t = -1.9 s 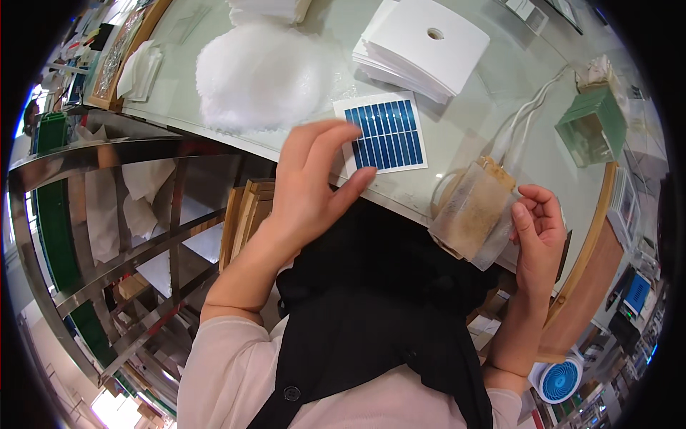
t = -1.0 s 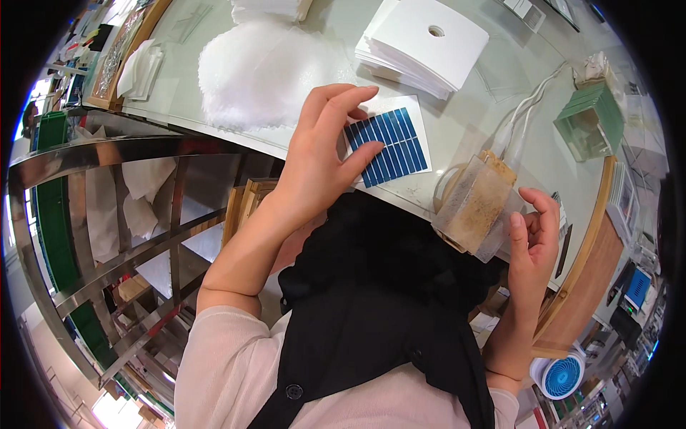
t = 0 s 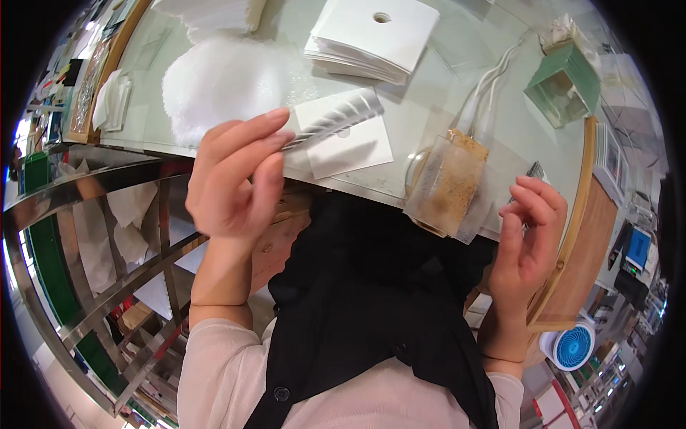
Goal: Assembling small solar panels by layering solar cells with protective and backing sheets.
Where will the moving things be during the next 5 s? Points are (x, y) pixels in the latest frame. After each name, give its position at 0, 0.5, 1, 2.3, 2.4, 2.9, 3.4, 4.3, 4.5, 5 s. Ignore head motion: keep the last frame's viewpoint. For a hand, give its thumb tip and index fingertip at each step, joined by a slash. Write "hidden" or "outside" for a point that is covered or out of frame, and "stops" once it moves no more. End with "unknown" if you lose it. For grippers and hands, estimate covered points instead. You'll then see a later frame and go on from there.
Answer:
blue striped solar cell with grey back: (330, 121) (489, 241) (457, 200) (452, 192) stops
left hand: (282, 147)/(274, 140) (405, 235)/(399, 197) (395, 193)/(394, 163) (408, 199)/(399, 173) (409, 200)/(400, 170) (405, 201)/(399, 168) (323, 198)/(327, 182) (409, 199)/(398, 167) (409, 200)/(400, 168) (370, 187)/(358, 161)
right hand: (510, 212)/(520, 188) (525, 237)/(522, 223) (488, 190)/(491, 153) (494, 183)/(493, 164) unknown

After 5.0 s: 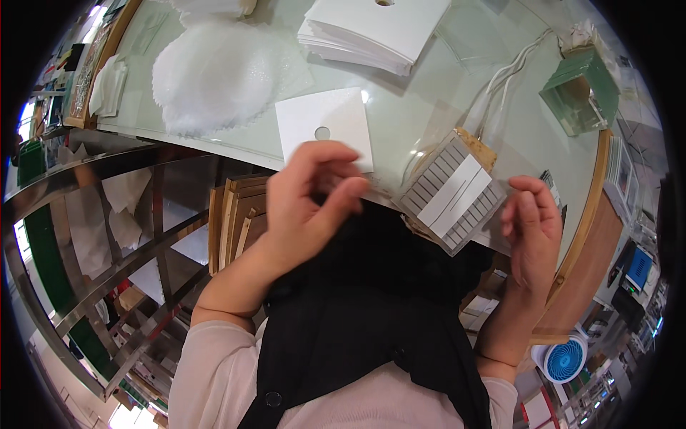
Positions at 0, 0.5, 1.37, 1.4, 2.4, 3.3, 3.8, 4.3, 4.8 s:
blue striped solar cell with grey back: (452, 194) (452, 194) (452, 194) (452, 194) hidden hidden hidden hidden (471, 209)
white square backing sheet with hole: (323, 133) (286, 207) (453, 287) (454, 294) (463, 200) (454, 193) (454, 194) (456, 194) (477, 207)
left hand: (363, 186)/(352, 156) (257, 195)/(244, 180) (372, 274)/(380, 266) (374, 273)/(383, 267) (385, 223)/(378, 204) (388, 202)/(378, 182) (373, 186)/(387, 191) (390, 195)/(398, 202) (390, 226)/(403, 195)
right hand: (523, 192)/(512, 182) (513, 244)/(513, 221) (508, 288)/(499, 281) (508, 290)/(501, 283) (517, 203)/(511, 183) (504, 195)/(506, 184) (501, 203)/(498, 192) (502, 201)/(497, 190) (532, 220)/(520, 193)

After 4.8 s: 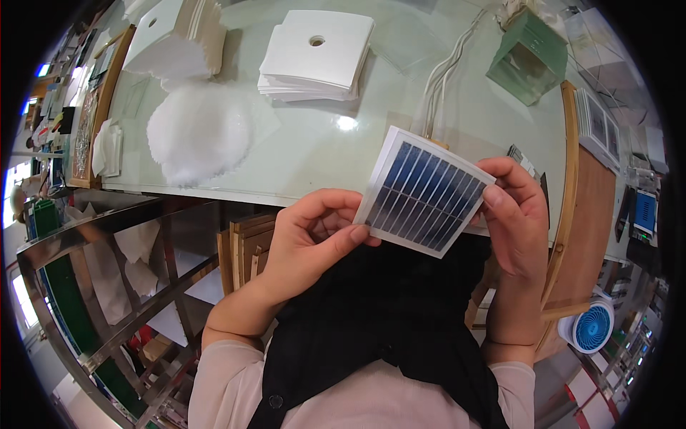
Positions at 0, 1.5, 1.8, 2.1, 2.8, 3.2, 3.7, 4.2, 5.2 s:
white square backing sheet with hole: (423, 193) (421, 185) (412, 188) (407, 195) (408, 195) (408, 191) (409, 185) (408, 184) (412, 192)
left hand: (361, 230)/(367, 202) (367, 224)/(368, 201) (365, 225)/(368, 193) (369, 222)/(375, 215) (366, 219)/(374, 213) (364, 214)/(374, 209) (362, 213)/(380, 206) (357, 198)/(349, 154) (356, 204)/(375, 196)
right hand: (491, 192)/(475, 171) (468, 205)/(463, 207) (462, 204)/(457, 212) (457, 212)/(451, 216) (468, 214)/(448, 211) (495, 202)/(453, 195) (467, 209)/(456, 221) stops

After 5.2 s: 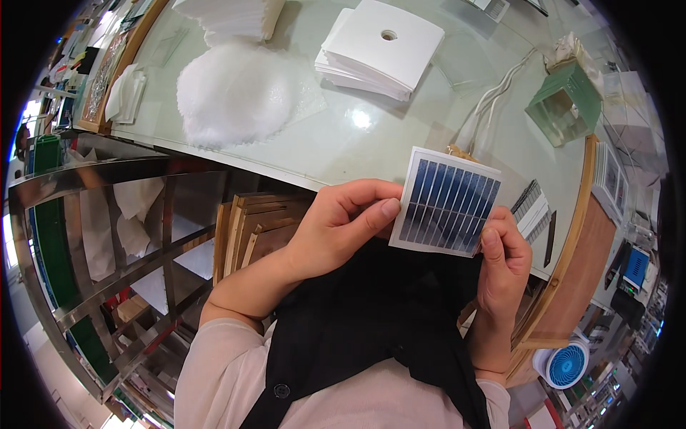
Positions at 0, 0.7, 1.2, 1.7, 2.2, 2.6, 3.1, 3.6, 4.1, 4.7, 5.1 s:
blue striped solar cell with grey back: (449, 207) (447, 210) (447, 216) (439, 217) (438, 216) (539, 265) (621, 221) hidden hidden hidden hidden
white square backing sheet with hole: (447, 204) (444, 206) (448, 213) (440, 216) (438, 215) (539, 265) (621, 221) hidden hidden hidden hidden
clear square glass plate: (449, 206) (447, 209) (447, 215) (440, 216) (438, 216) (539, 265) (621, 221) hidden hidden hidden hidden
clear square glass plate: hidden hidden hidden hidden hidden hidden hidden hidden hidden (565, 127) (451, 204)
left hand: (394, 204)/(412, 200) (390, 215)/(402, 199) (394, 219)/(403, 204) (399, 217)/(402, 195) (402, 219)/(396, 176) (412, 266)/(415, 211) (370, 201)/(365, 176) (383, 204)/(382, 181) (380, 210)/(381, 191) (322, 131)/(318, 117) (304, 113)/(302, 109)
right hand: (488, 231)/(479, 241) (485, 234)/(475, 230) (507, 225)/(495, 188) (480, 223)/(489, 189) (470, 220)/(488, 192) (571, 262)/(576, 245) (633, 227)/(632, 224) (622, 206)/(621, 201) (597, 151)/(605, 142) (609, 139)/(598, 137) (494, 189)/(490, 200)

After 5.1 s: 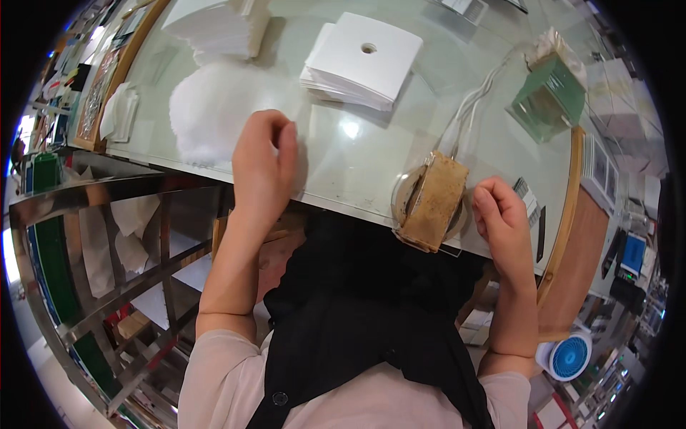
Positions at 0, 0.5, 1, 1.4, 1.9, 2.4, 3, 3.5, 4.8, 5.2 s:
translucent protective film sheet: (277, 129) (343, 211) (421, 280) (437, 203) (433, 203) (435, 210) stops
blue striped solar cell with grey back: (525, 201) (525, 201) (525, 201) (525, 201) (525, 201) (514, 216) (526, 219) (436, 210) stops
left hand: (293, 128)/(291, 125) (297, 209)/(300, 191) (374, 317)/(391, 311) (391, 232)/(401, 222) (389, 235)/(397, 221) (383, 243)/(392, 223) (374, 234)/(373, 207) (385, 228)/(381, 212) (399, 237)/(396, 199) (399, 233)/(396, 192)
right hand: (480, 191)/(477, 202) (489, 190)/(494, 186) (465, 260)/(440, 246) (477, 188)/(478, 167) (476, 189)/(478, 167) (501, 215)/(525, 185) (514, 238)/(549, 196) (439, 235)/(461, 173) (483, 195)/(479, 177) (482, 194)/(479, 179)

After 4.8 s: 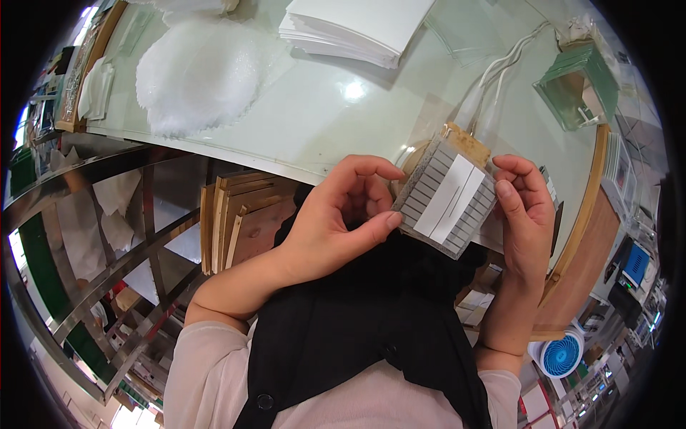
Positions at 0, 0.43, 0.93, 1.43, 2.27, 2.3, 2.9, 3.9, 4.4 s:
white square backing sheet with hole: hidden hidden hidden hidden (387, 187) (389, 225) (455, 240) (445, 201) (445, 201)
left hand: (398, 225)/(397, 177) (397, 220)/(397, 168) (397, 218)/(398, 168) (358, 200)/(358, 161) (265, 226)/(220, 169) (268, 232)/(244, 189) (380, 270)/(385, 253) (386, 226)/(377, 190) (384, 223)/(376, 189)
right hand: (501, 182)/(498, 159) (501, 181)/(497, 161) (502, 182)/(498, 160) (533, 110)/(524, 76) (512, 186)/(532, 169) (513, 205)/(533, 192) (525, 243)/(520, 233) (503, 187)/(503, 169) (503, 185)/(504, 168)

